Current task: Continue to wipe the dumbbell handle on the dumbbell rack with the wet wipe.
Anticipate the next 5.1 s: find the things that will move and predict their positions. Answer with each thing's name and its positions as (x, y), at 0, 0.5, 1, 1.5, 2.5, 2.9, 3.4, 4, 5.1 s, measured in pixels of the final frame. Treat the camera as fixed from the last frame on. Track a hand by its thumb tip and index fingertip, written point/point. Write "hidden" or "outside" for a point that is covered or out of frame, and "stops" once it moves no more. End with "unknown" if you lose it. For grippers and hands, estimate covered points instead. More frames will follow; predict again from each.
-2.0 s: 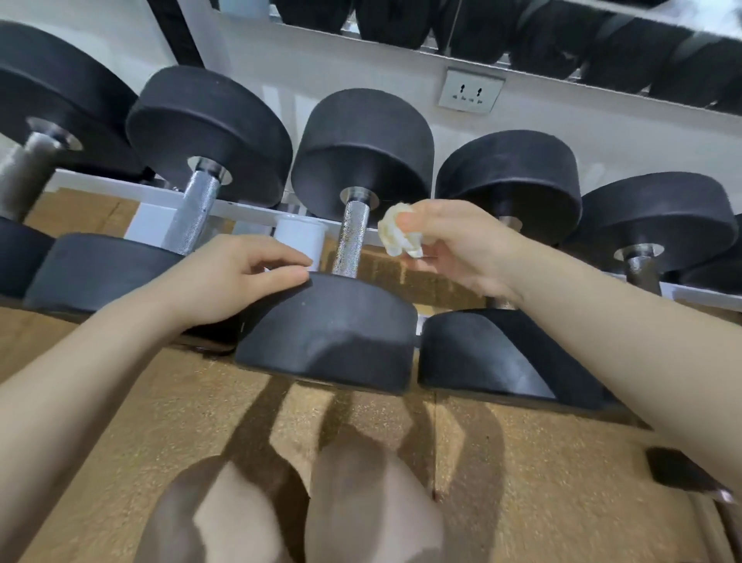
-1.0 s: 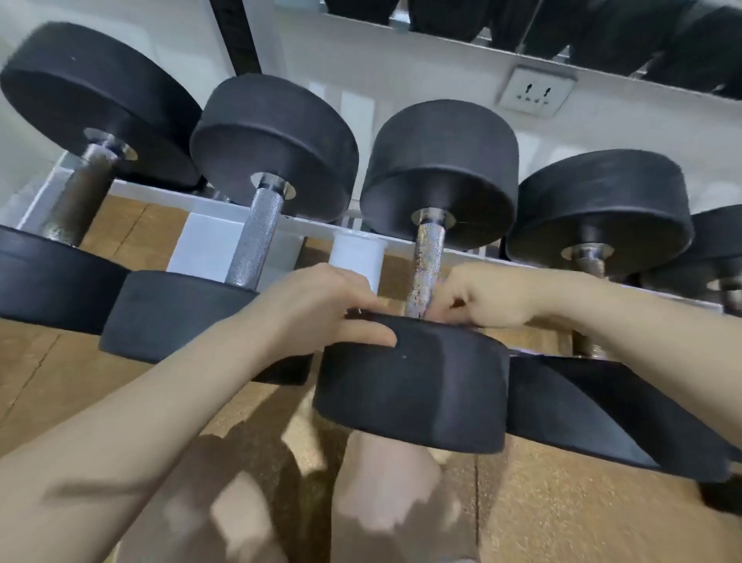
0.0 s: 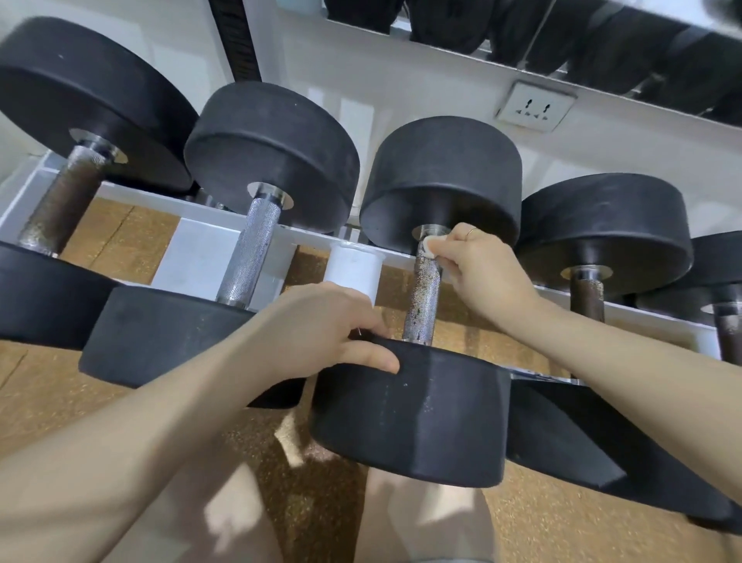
crumpled white wet wipe: (430, 245) (440, 240) (455, 306) (448, 288) (434, 253) (404, 317) (405, 288) (406, 257) (438, 244)
right hand: (438, 256)/(429, 253) (440, 236)/(428, 238) (458, 305)/(454, 319) (449, 358)/(461, 355) (443, 258)/(453, 261) (426, 333)/(422, 331) (414, 267)/(414, 273) (428, 258)/(407, 258) (447, 245)/(445, 248)

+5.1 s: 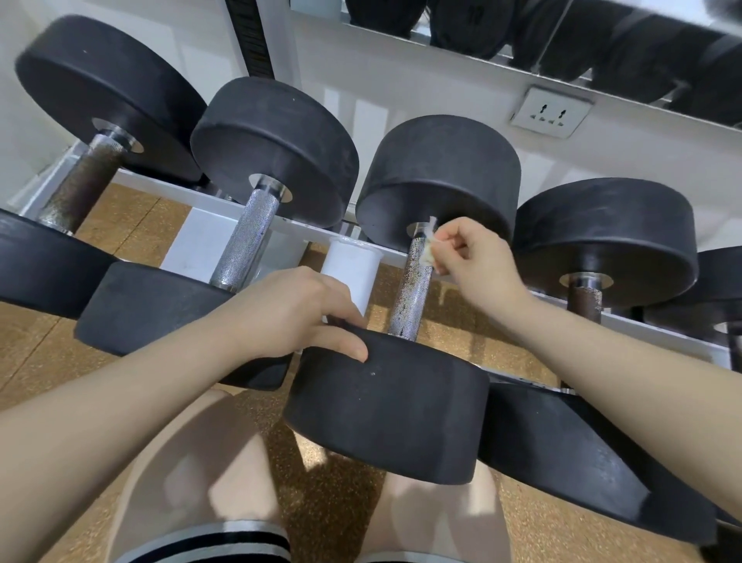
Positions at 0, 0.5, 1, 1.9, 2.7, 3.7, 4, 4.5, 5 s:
crumpled white wet wipe: (429, 241) (449, 264) (434, 326) (390, 243) (376, 312) (439, 278) (437, 281) (433, 288) (428, 325)
left hand: (373, 347)/(371, 330) (385, 342)/(384, 319) (382, 340)/(373, 332) (370, 346)/(369, 332) (371, 345)/(368, 329) (379, 347)/(358, 309) (383, 347)/(356, 319) (378, 343)/(357, 316) (387, 345)/(361, 314)
right hand: (438, 243)/(435, 246) (454, 272)/(451, 269) (430, 318)/(428, 308) (427, 258)/(409, 270) (401, 325)/(392, 328) (441, 284)/(431, 273) (419, 287)/(406, 268) (428, 297)/(419, 283) (430, 331)/(433, 328)

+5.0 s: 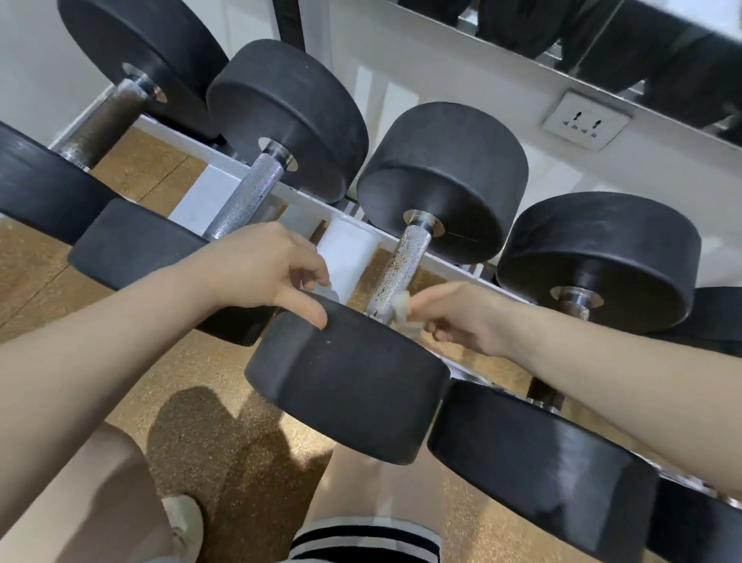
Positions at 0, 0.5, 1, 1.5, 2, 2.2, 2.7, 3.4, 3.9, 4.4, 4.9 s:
crumpled white wet wipe: (402, 311) (323, 210) (197, 128) (149, 122) (167, 167) (227, 155) (247, 173) (238, 176) (258, 161) (289, 177) (277, 203)
left hand: (339, 315)/(336, 287) (295, 247)/(289, 226) (176, 133)/(169, 137) (163, 103)/(188, 120) (180, 147)/(186, 147) (177, 164)/(188, 149) (123, 217)/(134, 214) (119, 219)/(134, 211) (122, 218)/(151, 215) (126, 220)/(149, 213) (86, 192)/(156, 217)
right hand: (406, 318)/(405, 314) (317, 201)/(326, 204) (237, 121)/(214, 120) (118, 147)/(149, 157) (153, 169)/(162, 168) (240, 165)/(237, 167) (256, 183)/(248, 161) (241, 177)/(248, 183) (260, 177)/(264, 176) (298, 182)/(285, 171) (283, 219)/(274, 200)

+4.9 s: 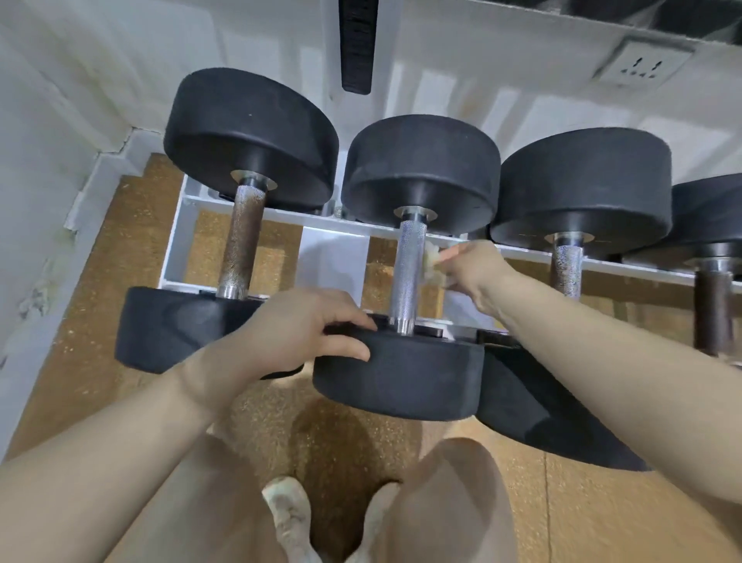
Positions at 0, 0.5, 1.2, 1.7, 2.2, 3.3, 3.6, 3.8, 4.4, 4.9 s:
crumpled white wet wipe: (432, 262) (431, 334) (430, 328) (392, 217) (377, 240) (429, 247) (427, 315) (436, 241) (429, 270) (425, 301)
left hand: (379, 353)/(381, 331) (379, 343)/(385, 326) (375, 346)/(387, 319) (374, 343)/(390, 320) (372, 336)/(391, 322) (381, 348)/(388, 322) (383, 348)/(389, 321) (377, 344)/(391, 319) stops
right hand: (437, 273)/(437, 264) (427, 327)/(424, 326) (421, 328)/(411, 320) (421, 225)/(398, 220) (408, 248)/(393, 249) (426, 244)/(408, 235) (426, 311)/(413, 302) (441, 240)/(426, 230) (424, 271)/(425, 253) (422, 300)/(425, 289)

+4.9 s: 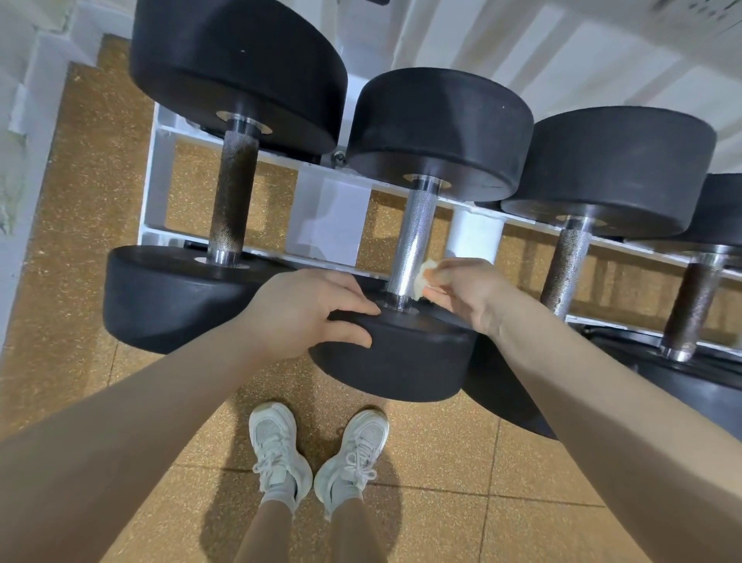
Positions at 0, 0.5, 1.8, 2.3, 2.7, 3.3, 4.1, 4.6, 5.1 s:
crumpled white wet wipe: (424, 279) (418, 291) (432, 234) (355, 241) (201, 184) (215, 170) (205, 222) (212, 148) (218, 131)
left hand: (376, 334)/(391, 304) (379, 338)/(386, 307) (373, 332)/(385, 302) (269, 321)/(286, 300) (71, 271)/(111, 228) (122, 275)/(149, 247) (119, 275)/(147, 245) (144, 274)/(167, 253) (136, 278)/(164, 257)
right hand: (422, 276)/(427, 267) (414, 290)/(423, 276) (456, 233)/(447, 231) (370, 210)/(353, 217) (204, 206)/(204, 180) (227, 167)/(226, 159) (230, 243)/(219, 251) (231, 154)/(230, 153) (238, 143)/(232, 139)

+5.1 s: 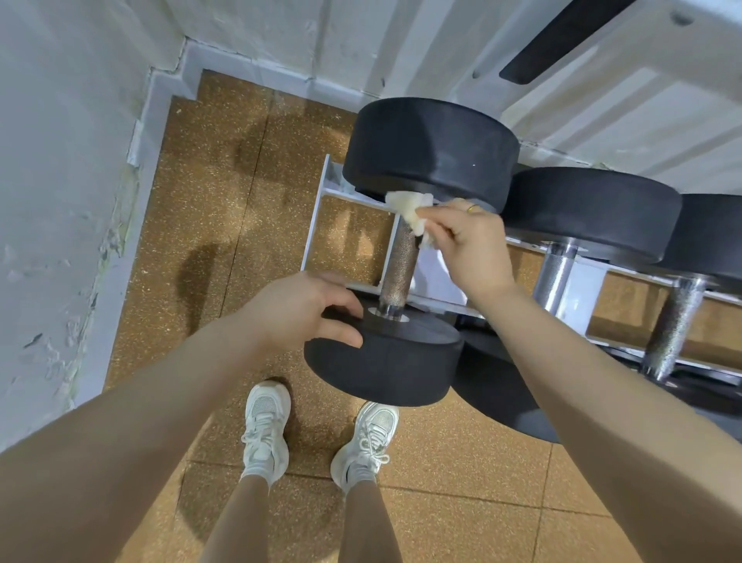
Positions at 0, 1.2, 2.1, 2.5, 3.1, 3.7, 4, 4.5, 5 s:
crumpled white wet wipe: (409, 209) (402, 298) (425, 241) (417, 281) (418, 282) (412, 309) (389, 209) hidden hidden
left hand: (369, 342)/(365, 316) (363, 338)/(365, 314) (363, 338)/(365, 315) (366, 340)/(366, 316) (369, 345)/(366, 317) (363, 340)/(364, 315) (364, 341)/(364, 315) (345, 333)/(353, 307) (345, 333)/(354, 306)
right hand: (429, 222)/(418, 215) (405, 291)/(405, 297) (427, 240)/(426, 234) (430, 284)/(415, 274) (430, 290)/(418, 279) (422, 313)/(408, 309) (414, 245)/(392, 225) (397, 254)/(379, 250) (396, 300)/(366, 306)

